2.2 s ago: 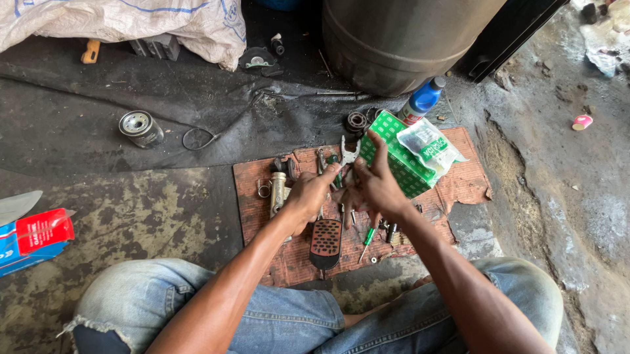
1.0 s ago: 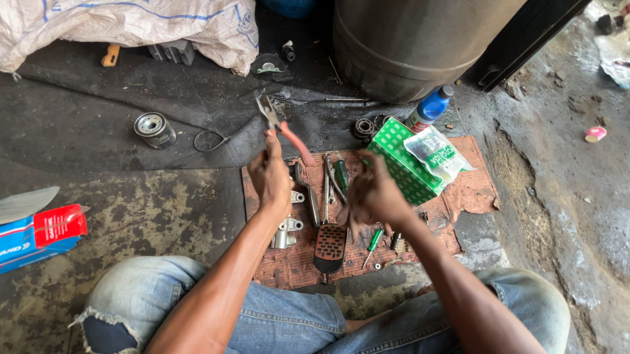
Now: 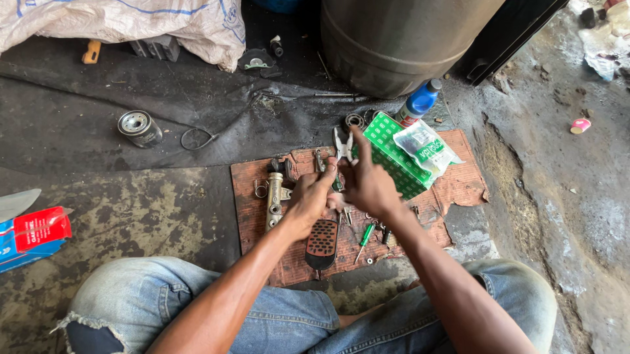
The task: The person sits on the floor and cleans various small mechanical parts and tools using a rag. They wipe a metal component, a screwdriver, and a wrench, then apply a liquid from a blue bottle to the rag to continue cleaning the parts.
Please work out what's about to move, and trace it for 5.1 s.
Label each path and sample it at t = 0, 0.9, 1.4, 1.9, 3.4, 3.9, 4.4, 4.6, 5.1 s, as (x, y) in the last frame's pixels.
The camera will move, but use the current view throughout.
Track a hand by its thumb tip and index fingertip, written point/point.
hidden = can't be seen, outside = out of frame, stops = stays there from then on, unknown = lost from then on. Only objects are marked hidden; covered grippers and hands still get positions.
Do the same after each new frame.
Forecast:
red-handled combination pliers: (344, 160) (338, 155) (352, 168) (340, 164) (329, 184) (363, 198) (340, 200) (350, 201) (337, 186)
dirty brownish rag: (343, 197) (343, 187) (361, 188) (351, 180) (345, 159) (370, 169) (337, 175) (345, 168) (343, 167)
left hand: (331, 163)/(330, 191) (326, 161)/(340, 168) (348, 183)/(358, 193) (336, 177)/(347, 175) (333, 177)/(345, 172) (356, 217)/(352, 208) (338, 204)/(345, 197) (351, 221)/(351, 215) (341, 201)/(349, 190)
right hand: (342, 169)/(362, 126) (350, 167)/(352, 129) (365, 147)/(360, 151) (353, 164)/(359, 135) (360, 155)/(352, 141) (382, 140)/(380, 130) (334, 186)/(338, 180) (342, 174)/(348, 165) (344, 166)/(339, 150)

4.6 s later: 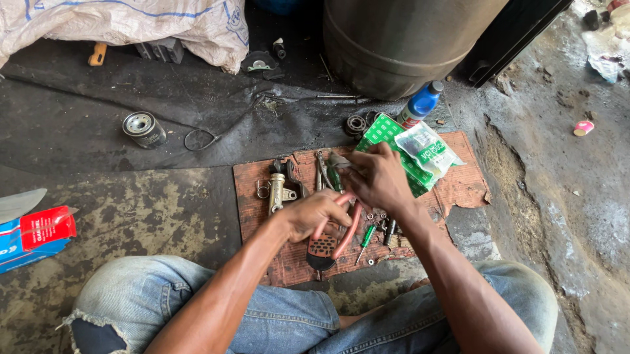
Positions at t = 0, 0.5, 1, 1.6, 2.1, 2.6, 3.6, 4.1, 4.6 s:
red-handled combination pliers: (349, 201) (336, 185) (340, 183) (328, 180) (329, 175) (348, 178) (298, 163) (237, 173) (235, 179)
dirty brownish rag: (345, 168) (342, 167) (366, 161) (337, 165) (385, 165) (364, 164) (386, 149) (357, 185) (342, 196)
left hand: (350, 220)/(350, 215) (341, 200)/(348, 189) (320, 208)/(323, 204) (315, 214)/(313, 203) (315, 206)/(323, 192) (357, 216)/(324, 216) (304, 176)/(293, 190) (241, 177)/(238, 190) (255, 168)/(246, 181)
right hand: (342, 174)/(347, 165) (343, 165)/(338, 150) (374, 138)/(373, 144) (333, 175)/(330, 170) (387, 127)/(383, 134) (364, 145)/(363, 142) (379, 147)/(388, 128) (354, 176)/(351, 167) (334, 191)/(351, 187)

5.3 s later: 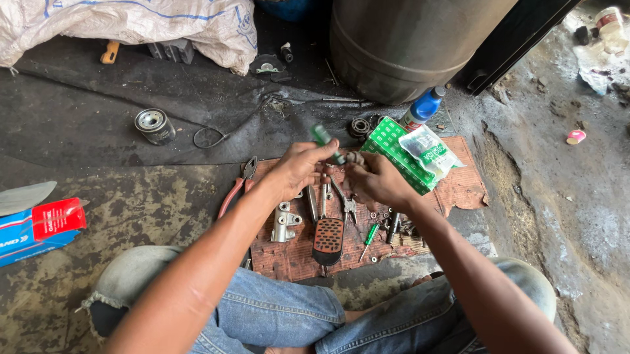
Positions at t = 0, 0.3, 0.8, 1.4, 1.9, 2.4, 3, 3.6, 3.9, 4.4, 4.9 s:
dirty brownish rag: (354, 165) (364, 163) (335, 170) (338, 178) (340, 176) (365, 187) (358, 178) (358, 164) (358, 171) (359, 160) (336, 180)
large green-handled screwdriver: (335, 153) (319, 153) (323, 157) (327, 161) (334, 160) (293, 137) (343, 149) (359, 138) (356, 139) (352, 138) (327, 153)
left hand: (336, 150)/(332, 162) (319, 149)/(318, 159) (326, 158)/(325, 162) (325, 156)/(317, 163) (331, 162)/(327, 168) (287, 131)/(286, 139) (356, 191)/(357, 205) (348, 188)/(350, 191) (341, 164)/(333, 182) (346, 185)/(338, 187) (331, 168)/(337, 171)
right hand: (348, 165)/(347, 173) (370, 142)/(365, 145) (330, 175)/(337, 182) (334, 177)/(339, 183) (331, 174)/(334, 182) (362, 164)/(359, 175) (354, 156)/(346, 165) (353, 164)/(353, 151) (365, 150)/(355, 163) (353, 155)/(353, 146) (335, 180)/(338, 154)

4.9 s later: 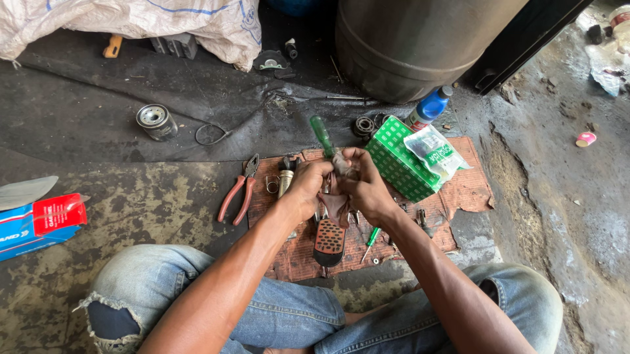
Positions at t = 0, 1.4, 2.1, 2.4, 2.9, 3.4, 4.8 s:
dirty brownish rag: (340, 180) (368, 154) (342, 163) (375, 154) (348, 154) (369, 154) (345, 189)
large green-handled screwdriver: (331, 153) (362, 177) (356, 165) (363, 186) (341, 179) (358, 185) (334, 167)
left hand: (335, 168)/(341, 171) (353, 191)/(358, 202) (340, 193)/(349, 198) (350, 191)/(356, 203) (340, 185)/(349, 177) (346, 188)/(349, 204) (335, 157)/(344, 170)
right hand: (339, 180)/(342, 154) (386, 142)/(370, 145) (352, 160)/(344, 158) (399, 130)/(383, 132) (347, 161)/(343, 158) (384, 139)/(365, 151) (337, 169)/(327, 191)

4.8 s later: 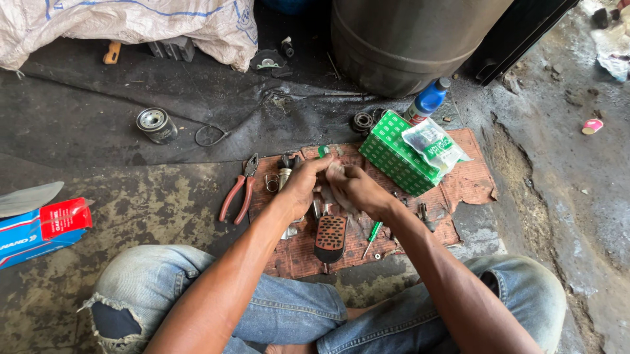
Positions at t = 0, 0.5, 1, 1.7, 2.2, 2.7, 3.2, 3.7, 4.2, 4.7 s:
dirty brownish rag: (340, 186) (357, 157) (363, 167) (347, 155) (346, 173) (348, 171) (358, 180) (363, 171) (352, 160) (337, 180)
large green-handled screwdriver: (326, 163) (295, 159) (226, 156) (229, 171) stops
circlip pliers with one red grip: (350, 204) (350, 204) (350, 204) (347, 172) (354, 173) (336, 181) (339, 198) (312, 172) (316, 171) (323, 181)
left hand: (329, 154)/(338, 166) (284, 128)/(297, 139) (249, 168)/(235, 159) (297, 156)/(294, 156) (325, 157)/(333, 170) (329, 161)/(333, 167) (334, 167)/(338, 178) (292, 146)/(299, 151) (295, 143)/(301, 148) (320, 156)/(325, 164)
right hand: (331, 166)/(322, 188) (351, 150)/(347, 161) (356, 157)/(365, 159) (345, 152)/(345, 160) (359, 151)/(348, 150) (343, 171)/(355, 153) (362, 161)/(386, 118) (360, 145)/(367, 140) (361, 138)/(349, 143) (332, 151)/(343, 148)

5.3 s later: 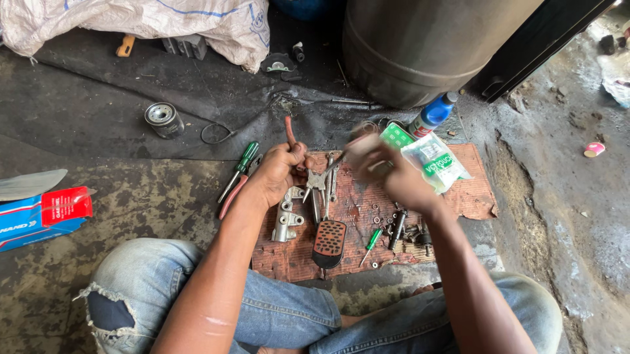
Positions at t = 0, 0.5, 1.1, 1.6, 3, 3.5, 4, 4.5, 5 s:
dirty brownish rag: (362, 149) (355, 165) (343, 178) (361, 157) (330, 169) (355, 159) (348, 168) (315, 177) (334, 166)
circlip pliers with one red grip: (316, 180) (319, 185) (336, 168) (352, 164) (321, 160) (324, 167) (332, 184) (308, 177) (324, 178)
left hand: (302, 147)/(305, 154) (312, 152)/(312, 163) (329, 144)/(330, 147) (352, 178)/(358, 189) (308, 137)/(320, 149) (288, 131)/(302, 140) (331, 145)/(337, 164) (267, 124)/(282, 139) (288, 132)/(299, 153)
right hand: (373, 169)/(358, 138) (367, 168)/(367, 160) (341, 170)/(333, 167) (361, 151)/(356, 155) (329, 182)/(334, 173) (363, 159)/(361, 146) (347, 160)/(345, 160) (319, 188)/(322, 175) (335, 167)/(347, 164)

